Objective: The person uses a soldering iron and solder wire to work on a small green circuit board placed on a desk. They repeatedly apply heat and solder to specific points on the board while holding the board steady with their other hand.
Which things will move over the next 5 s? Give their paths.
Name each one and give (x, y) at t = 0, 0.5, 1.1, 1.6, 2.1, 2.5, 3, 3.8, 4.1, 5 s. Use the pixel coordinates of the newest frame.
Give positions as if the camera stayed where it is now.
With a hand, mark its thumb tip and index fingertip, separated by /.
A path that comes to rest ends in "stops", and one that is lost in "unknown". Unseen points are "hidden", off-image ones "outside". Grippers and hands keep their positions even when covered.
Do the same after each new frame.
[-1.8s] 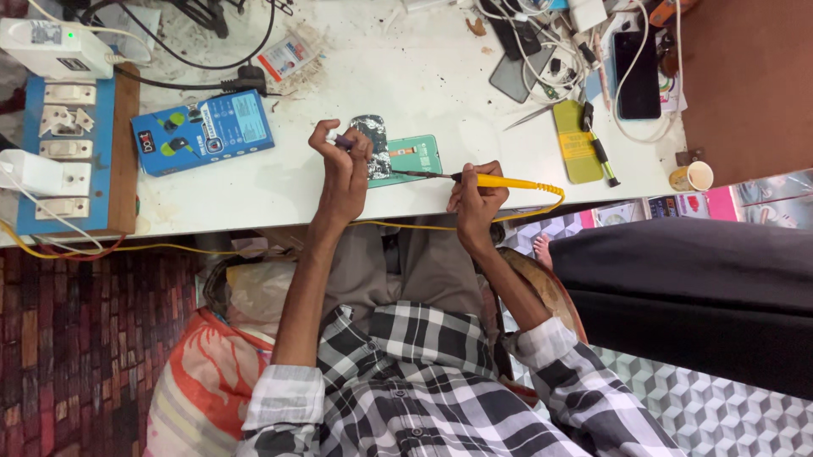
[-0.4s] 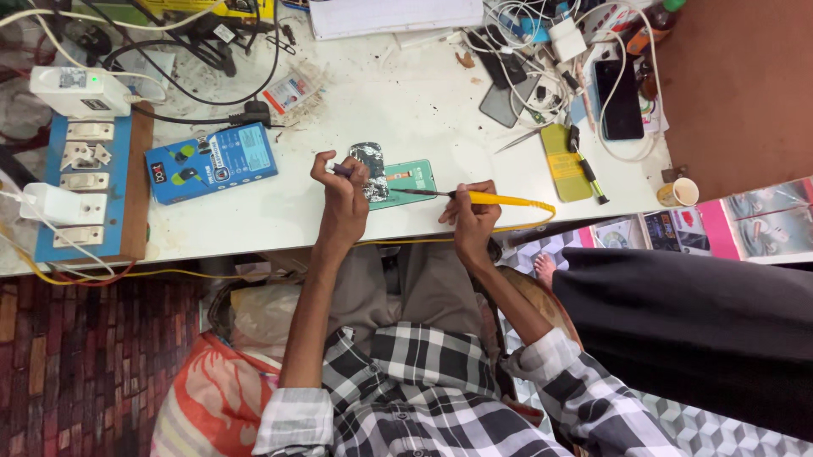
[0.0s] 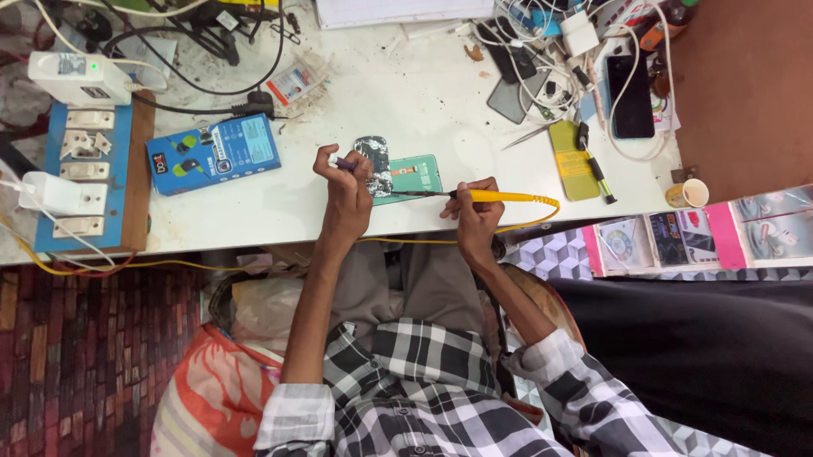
yellow soldering iron: (480, 196) (481, 195) (474, 202) (463, 201) (446, 170) (491, 193) (479, 198) (480, 199) (489, 195) (497, 189)
right hand: (463, 184)/(467, 189) (465, 181)/(468, 189) (452, 191)/(465, 199) (439, 187)/(452, 201) (423, 158)/(439, 177) (472, 180)/(477, 187) (466, 184)/(470, 191) (463, 187)/(467, 193) (475, 183)/(478, 191) (493, 175)/(487, 182)

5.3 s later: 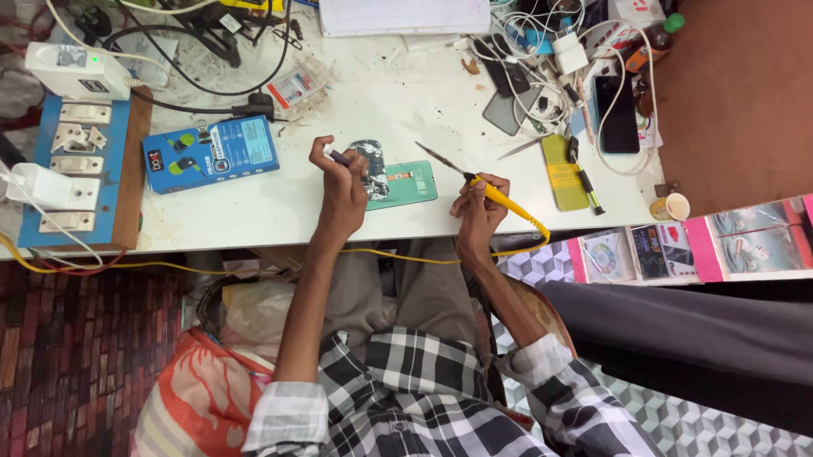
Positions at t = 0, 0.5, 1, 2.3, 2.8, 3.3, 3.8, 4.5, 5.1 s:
yellow soldering iron: (488, 189) (477, 200) (477, 198) (480, 196) (479, 197) (480, 196) (470, 211) (484, 190) (502, 186)
right hand: (482, 179)/(481, 178) (469, 186)/(469, 195) (466, 186)/(467, 197) (470, 183)/(471, 194) (470, 183)/(472, 194) (471, 185)/(473, 196) (448, 195)/(458, 207) (475, 172)/(474, 188) (500, 168)/(492, 184)

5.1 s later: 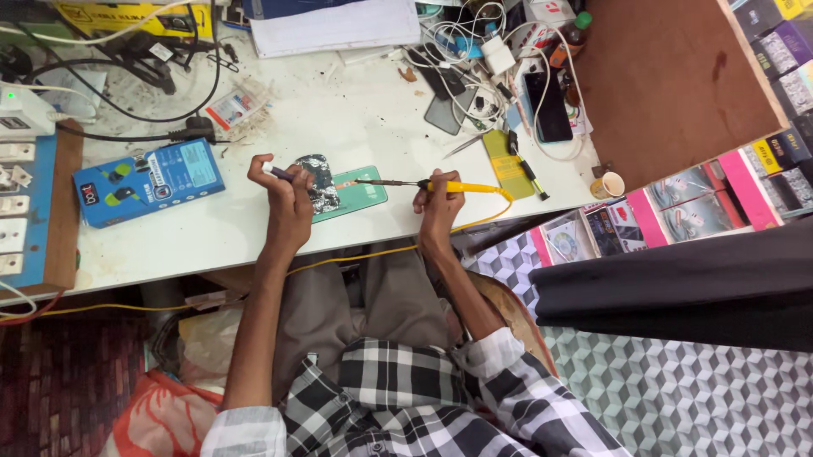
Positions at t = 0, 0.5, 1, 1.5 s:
yellow soldering iron: (445, 187) (439, 194) (430, 204) (430, 202)
right hand: (440, 170)/(435, 186) (430, 184)/(425, 184) (411, 193)/(420, 195) (420, 190)/(422, 199)

